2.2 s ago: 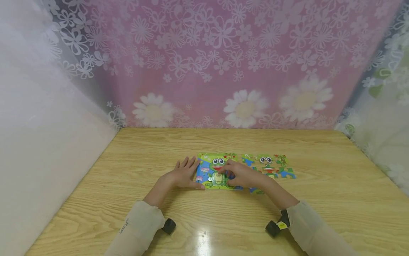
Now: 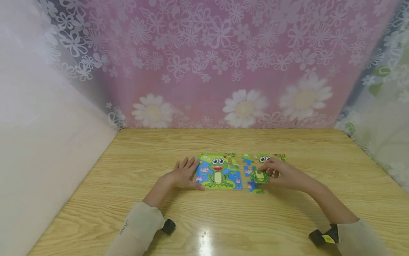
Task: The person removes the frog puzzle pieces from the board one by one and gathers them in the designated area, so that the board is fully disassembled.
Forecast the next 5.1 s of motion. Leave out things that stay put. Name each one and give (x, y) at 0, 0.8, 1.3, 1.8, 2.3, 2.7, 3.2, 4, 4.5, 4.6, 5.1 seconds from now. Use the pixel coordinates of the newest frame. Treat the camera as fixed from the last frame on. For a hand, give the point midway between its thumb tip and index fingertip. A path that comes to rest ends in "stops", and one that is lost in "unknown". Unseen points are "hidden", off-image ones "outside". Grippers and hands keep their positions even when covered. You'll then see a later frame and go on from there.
frog belly puzzle piece: (260, 176) (275, 183) (275, 185) stops
right hand: (268, 174) (283, 182) (283, 184) (284, 185) (283, 186) (282, 183) (260, 177) (236, 180) stops

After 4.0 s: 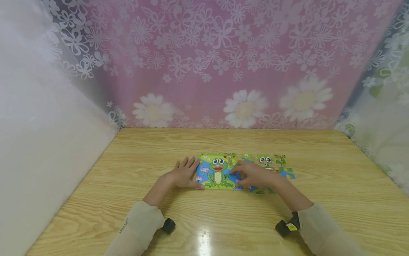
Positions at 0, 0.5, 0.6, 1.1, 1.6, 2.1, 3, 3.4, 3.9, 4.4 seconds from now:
blue pond corner puzzle piece: (236, 182) (235, 181) (236, 181) (235, 177) (246, 172) (274, 173) (295, 185) (295, 188) (294, 188) hidden
right hand: (236, 180) (236, 180) (236, 180) (236, 178) (250, 173) (277, 174) (300, 187) stops

